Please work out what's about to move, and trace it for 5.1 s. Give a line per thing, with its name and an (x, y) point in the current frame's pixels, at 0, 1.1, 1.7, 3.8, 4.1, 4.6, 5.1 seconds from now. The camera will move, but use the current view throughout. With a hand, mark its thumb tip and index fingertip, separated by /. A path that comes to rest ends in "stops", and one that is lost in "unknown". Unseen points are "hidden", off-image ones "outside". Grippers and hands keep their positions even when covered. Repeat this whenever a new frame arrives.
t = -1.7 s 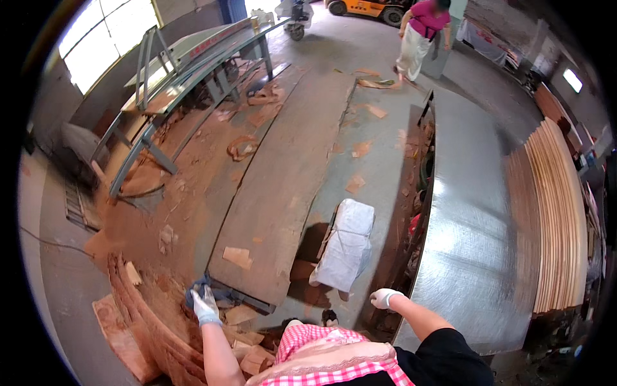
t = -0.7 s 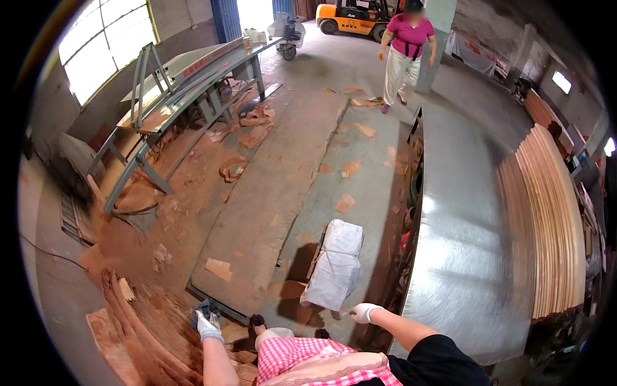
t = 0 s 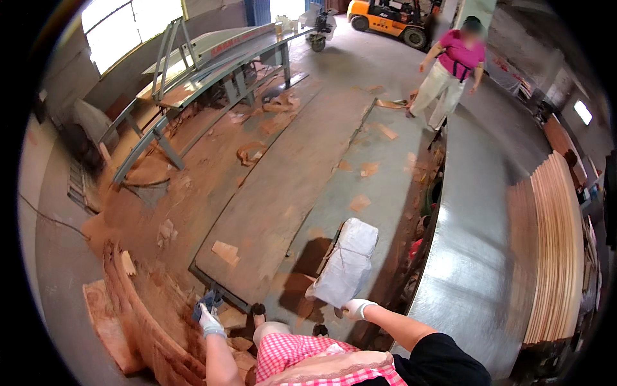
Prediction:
cart handle wrapped in blue cloth: (205, 306) (212, 312) (215, 311) (190, 304) (214, 287) (217, 302) hidden
left hand: (199, 300)/(203, 300) (208, 310)/(214, 313) (208, 305)/(214, 306) (193, 296)/(197, 295) (211, 279)/(214, 278) (204, 303)/(209, 303) (243, 290)/(249, 295)
right hand: (343, 313)/(343, 311) (348, 313)/(345, 311) (352, 322)/(349, 319) (349, 350)/(349, 346) (344, 347)/(345, 343) (327, 337)/(329, 334) (345, 360)/(344, 356)

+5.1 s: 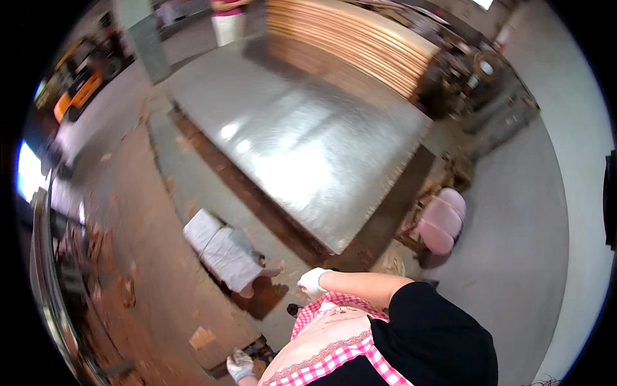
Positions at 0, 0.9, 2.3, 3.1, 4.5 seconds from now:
bundle of thin wood veneer sheets: (362, 19) (362, 19) (362, 19) (370, 42) (375, 28)
left hand: (225, 358)/(231, 354) (308, 232)/(309, 235) (406, 89)/(404, 90) (410, 58)/(408, 65) (422, 39)/(417, 40)
right hand: (305, 292)/(304, 290) (413, 223)/(408, 223) (443, 103)/(440, 104) (431, 52)/(431, 55) (434, 38)/(433, 39)

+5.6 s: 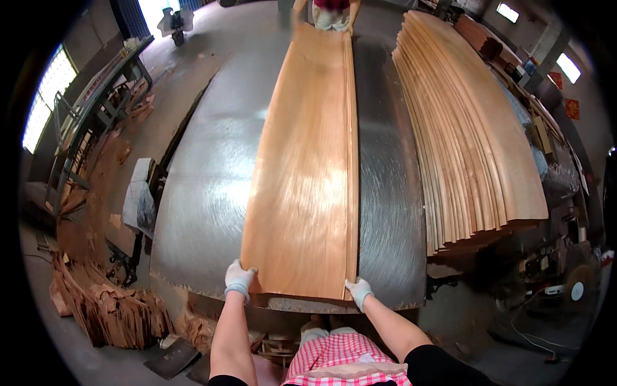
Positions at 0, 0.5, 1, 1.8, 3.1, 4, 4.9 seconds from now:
bundle of thin wood veneer sheets: (308, 159) (313, 158) (309, 155) (242, 158) (216, 190) (227, 192) (228, 201)
small dark knife: hidden hidden hidden (194, 262) hidden (307, 266) (250, 265)
left hand: (256, 271)/(243, 263) (277, 283)/(262, 266) (274, 281)/(266, 268) (174, 276)/(187, 267) (189, 266)/(186, 270) (235, 299)/(227, 295) (224, 279)/(223, 281)
right hand: (342, 279)/(348, 279) (343, 279)/(346, 276) (327, 277)/(334, 277) (188, 273)/(193, 254) (322, 272)/(337, 260) (301, 275)/(308, 263) (244, 272)/(258, 269)

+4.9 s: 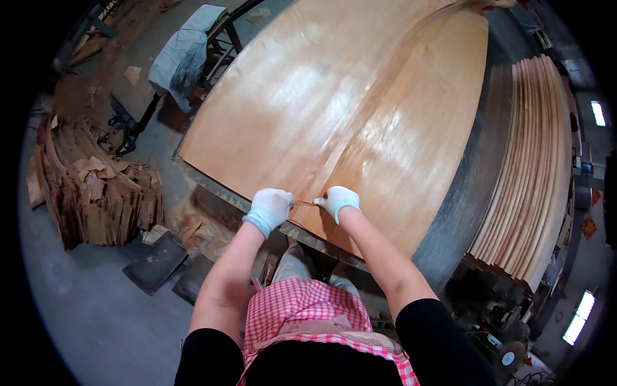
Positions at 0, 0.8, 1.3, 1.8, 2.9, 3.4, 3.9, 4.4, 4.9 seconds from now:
bundle of thin wood veneer sheets: (357, 121) (357, 121) (357, 121) (383, 109) (465, 149) (477, 184) (474, 189) (481, 199) (445, 177)
small dark knife: (325, 196) (328, 195) (359, 216) (362, 181) hidden hidden hidden hidden hidden
left hand: (290, 206)/(287, 206) (250, 266)/(242, 260) (293, 209)/(275, 190) (336, 230)/(327, 226) (363, 221)/(357, 205) (414, 262)/(429, 244) (414, 259)/(423, 241) (416, 254)/(427, 237) (304, 216)/(292, 217)
right hand: (316, 203)/(330, 203) (316, 202)/(331, 204) (351, 210)/(351, 222) (346, 181)/(355, 180) (461, 264)/(461, 256) (429, 267)/(435, 259) (439, 281)/(430, 281) (441, 282)/(442, 279) (420, 283)/(417, 281)

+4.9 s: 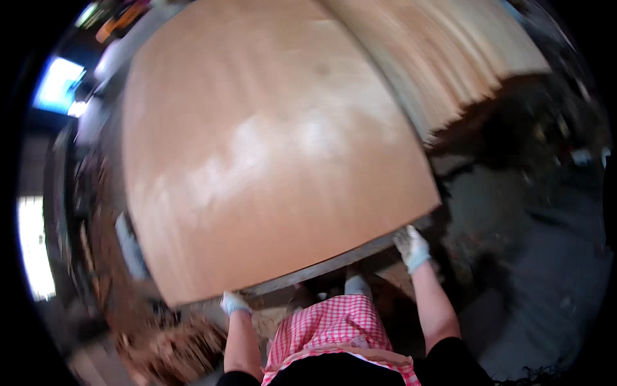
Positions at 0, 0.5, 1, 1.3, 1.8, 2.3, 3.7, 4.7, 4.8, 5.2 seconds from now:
bundle of thin wood veneer sheets: (270, 145) (225, 165) (235, 169) (236, 167) (234, 158) (222, 153) (257, 136) (238, 154) (240, 147) (267, 104)
left hand: (228, 286)/(233, 289) (203, 301)/(211, 307) (187, 300)/(191, 297) (178, 290)/(184, 287) (184, 289)/(187, 287) (185, 290)/(190, 293) (182, 289)/(187, 289) (206, 282)/(190, 279) (209, 279)/(192, 275) (213, 299)/(204, 295)
right hand: (408, 225)/(405, 224) (430, 203)/(423, 206) (426, 208)/(423, 205) (423, 207)/(421, 204) (402, 206)/(404, 203) (410, 200)/(419, 201) (397, 212)/(403, 212) (348, 226)/(354, 209) (339, 226)/(344, 209) (303, 253)/(312, 234)

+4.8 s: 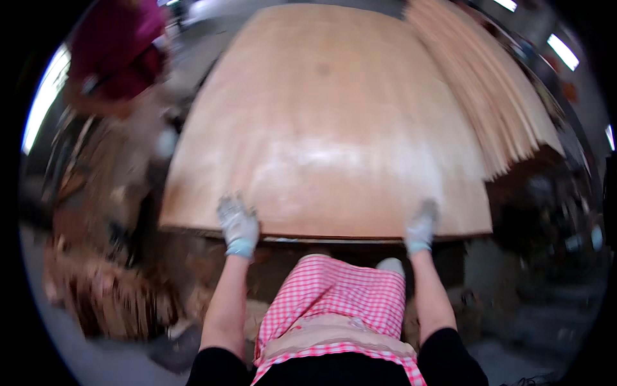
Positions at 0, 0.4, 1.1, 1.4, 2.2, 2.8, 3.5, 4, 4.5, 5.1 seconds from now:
bundle of thin wood veneer sheets: (323, 130) (506, 170) stops
small dark knife: hidden hidden hidden (488, 290) (518, 251) hidden hidden hidden hidden hidden
left hand: (251, 209)/(234, 194) (250, 230)/(243, 218) (404, 227)/(401, 216) (399, 227)/(393, 221) (463, 210)/(455, 204) (514, 227)/(509, 226) (513, 230)/(507, 230) (498, 237)/(492, 238) (487, 242)/(482, 240) (508, 234)/(502, 235)
right hand: (415, 214)/(424, 201) (374, 227)/(388, 214) (445, 269)/(443, 262) (489, 291)/(484, 289) (519, 250)/(514, 251) (544, 226)/(543, 226) (538, 227)/(535, 225) (537, 225)/(536, 227) (536, 221)/(534, 221) (541, 222)/(539, 222)

